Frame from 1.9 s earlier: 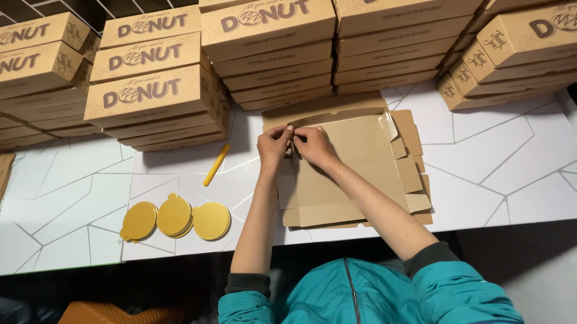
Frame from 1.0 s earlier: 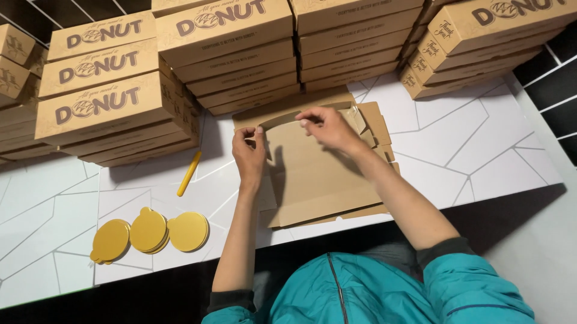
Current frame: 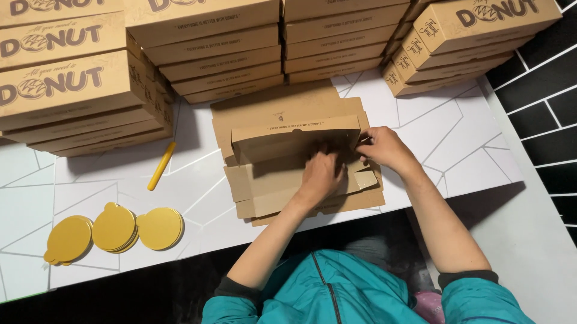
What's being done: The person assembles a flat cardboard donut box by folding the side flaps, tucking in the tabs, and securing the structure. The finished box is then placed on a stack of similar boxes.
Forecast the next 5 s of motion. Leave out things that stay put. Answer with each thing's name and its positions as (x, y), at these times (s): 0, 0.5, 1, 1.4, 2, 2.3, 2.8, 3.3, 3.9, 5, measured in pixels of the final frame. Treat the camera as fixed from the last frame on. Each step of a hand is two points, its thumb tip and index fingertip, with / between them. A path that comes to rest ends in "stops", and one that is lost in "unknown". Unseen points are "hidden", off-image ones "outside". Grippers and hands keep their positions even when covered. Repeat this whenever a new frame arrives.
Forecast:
left hand: (342, 168)/(335, 161) (352, 154)/(342, 151) (353, 153)/(339, 157) (349, 143)/(344, 156) (354, 150)/(344, 156) (352, 152)/(343, 159) (353, 155)/(342, 159) (352, 152)/(348, 141) (356, 154)/(346, 148) (351, 155)/(346, 154)

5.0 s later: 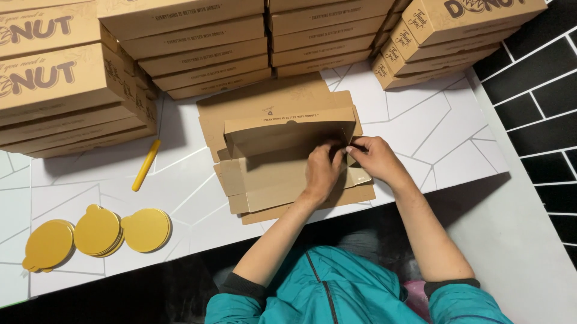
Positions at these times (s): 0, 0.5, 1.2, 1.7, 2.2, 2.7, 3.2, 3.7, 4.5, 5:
left hand: (342, 150)/(337, 149) (358, 186)/(340, 165) (349, 176)/(341, 170) (349, 182)/(342, 180) (348, 176)/(340, 179) (354, 156)/(342, 156) (357, 163)/(345, 151) (355, 160)/(347, 150) (351, 160)/(346, 156) (358, 161)/(350, 159)
right hand: (348, 152)/(345, 148) (350, 158)/(354, 154) (354, 153)/(355, 152) (356, 154)/(354, 150) (359, 158)/(356, 152) (357, 152)/(353, 149) (356, 154)/(353, 150) (352, 154)/(351, 158) (355, 149)/(354, 149) (357, 149)/(351, 150)

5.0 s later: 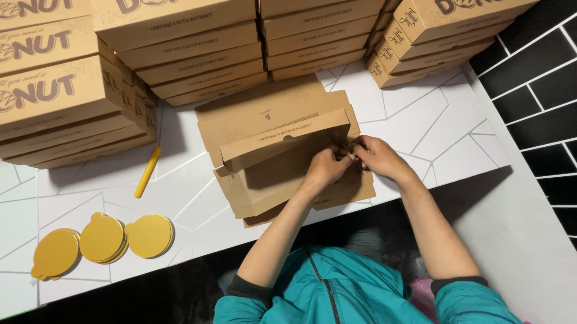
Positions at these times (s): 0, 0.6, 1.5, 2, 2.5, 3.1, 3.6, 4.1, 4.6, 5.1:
brown cardboard donut box: (288, 160) (287, 154) (288, 150) (288, 151) (285, 145) (288, 146) stops
left hand: (356, 161)/(348, 159) (351, 156)/(344, 144) (353, 154)/(343, 145) (349, 155)/(347, 150) (314, 163)/(312, 153) (228, 158)/(219, 150) (219, 147)/(222, 145) (226, 161)/(230, 157) (232, 161)/(234, 160) (231, 161)/(235, 164)
right hand: (354, 148)/(349, 149) (356, 147)/(350, 149) (350, 147)/(350, 151) (352, 152)/(345, 151) (344, 153)/(345, 153) (251, 173)/(247, 157) (248, 187)/(240, 176) (246, 175)/(253, 172) (237, 170)/(255, 172) (230, 164)/(248, 161)

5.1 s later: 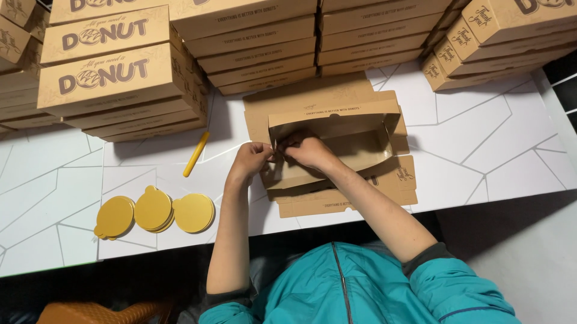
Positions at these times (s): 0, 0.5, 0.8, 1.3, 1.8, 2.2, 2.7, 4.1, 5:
left hand: (272, 151)/(275, 155) (278, 150)/(277, 150) (261, 151)/(261, 145) (263, 152)/(256, 153) (272, 149)/(275, 154) (272, 150)/(275, 153) (275, 151)/(274, 152) (260, 170)/(262, 174) (266, 166)/(266, 166)
right hand: (273, 153)/(290, 152) (283, 153)/(293, 157) (277, 152)/(283, 160) (272, 155)/(286, 156) (293, 162)/(288, 151) (281, 155)/(278, 144) (273, 157)/(283, 154) (280, 169)/(281, 172) (282, 194)/(287, 189)

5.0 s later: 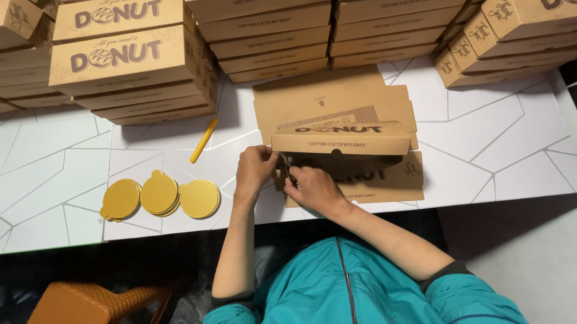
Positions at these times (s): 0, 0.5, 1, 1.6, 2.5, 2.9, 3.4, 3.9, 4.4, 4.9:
brown cardboard donut box: (341, 148) (346, 146) (347, 144) (347, 141) (347, 143) (346, 141) (346, 141) (343, 142) (346, 139) (349, 139)
left hand: (274, 155)/(275, 156) (281, 155)/(283, 157) (281, 155)/(287, 158) (282, 155)/(287, 159) (291, 155)/(285, 155) (287, 154)/(285, 155) (287, 147)/(284, 149) (279, 145)/(281, 145) (285, 145)/(281, 140) (287, 140)/(289, 118)
right hand: (289, 184)/(295, 179) (288, 159)/(307, 162) (285, 155)/(300, 151) (292, 159)/(305, 162) (294, 166)/(309, 167) (294, 163)/(311, 163) (278, 160)/(306, 161) (281, 159)/(305, 163) (303, 164)/(307, 156) (407, 150)/(407, 119)

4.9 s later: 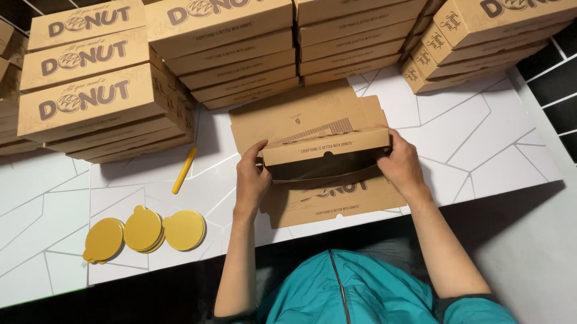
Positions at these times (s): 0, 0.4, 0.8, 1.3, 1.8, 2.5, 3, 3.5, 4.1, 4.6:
brown cardboard donut box: (326, 155) (321, 146) (324, 155) (322, 154) (321, 154) (318, 153) (317, 157) (316, 155) (310, 154) (312, 152)
left hand: (266, 162)/(265, 140) (258, 160)/(260, 142) (262, 167)/(267, 144) (272, 188)/(274, 156) (273, 189)/(276, 163) (265, 191)/(272, 164) (268, 195)/(272, 171) (311, 172)/(308, 150) (273, 172)/(259, 152) (268, 176)/(256, 157)
right hand: (384, 161)/(380, 130) (386, 145)/(378, 121) (388, 170)/(367, 128) (374, 169)/(373, 133) (373, 164)/(372, 137) (365, 172)/(374, 141) (367, 170)/(371, 142) (324, 170)/(322, 141) (343, 151)/(352, 137) (354, 150)/(367, 126)

